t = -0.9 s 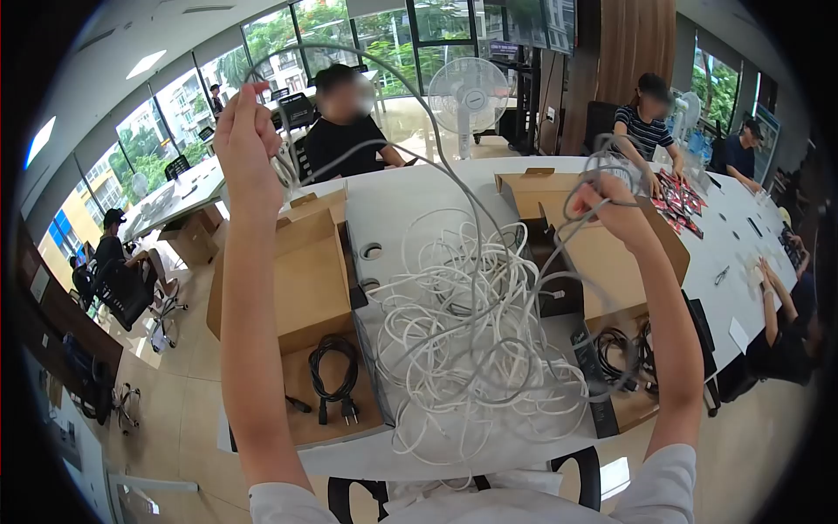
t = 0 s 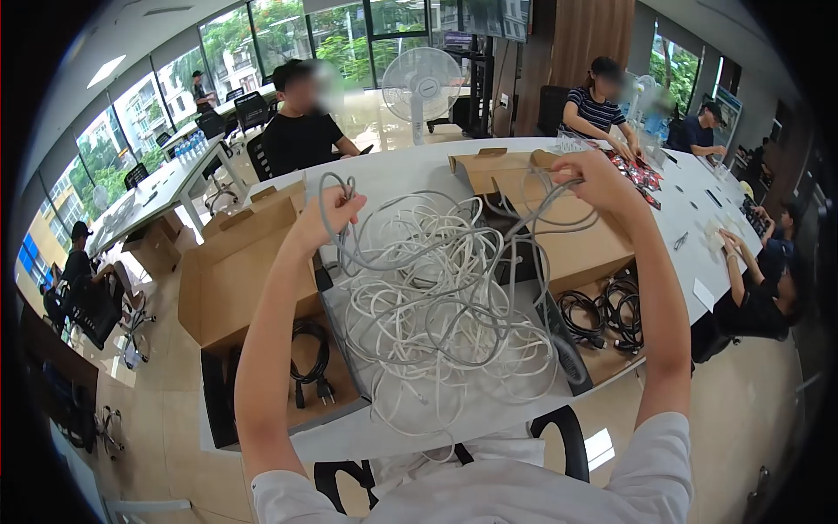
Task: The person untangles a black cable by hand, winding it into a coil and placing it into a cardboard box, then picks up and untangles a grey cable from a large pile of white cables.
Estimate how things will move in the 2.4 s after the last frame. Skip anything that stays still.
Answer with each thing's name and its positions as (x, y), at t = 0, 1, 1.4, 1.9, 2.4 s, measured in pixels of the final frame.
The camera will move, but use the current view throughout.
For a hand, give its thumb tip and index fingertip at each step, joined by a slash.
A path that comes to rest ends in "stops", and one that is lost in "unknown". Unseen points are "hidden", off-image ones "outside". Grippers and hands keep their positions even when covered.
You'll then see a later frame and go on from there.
grey cable: (465, 269) (301, 294) (320, 245) (378, 258) (361, 251)
left hand: (364, 198)/(359, 210) (187, 181)/(199, 166) (292, 194)/(283, 159) (396, 308)/(417, 276) (337, 264)/(350, 253)
right hand: (566, 184)/(559, 171) (448, 193)/(443, 183) (374, 210)/(358, 173) (453, 101)/(430, 125) (539, 99)/(516, 104)

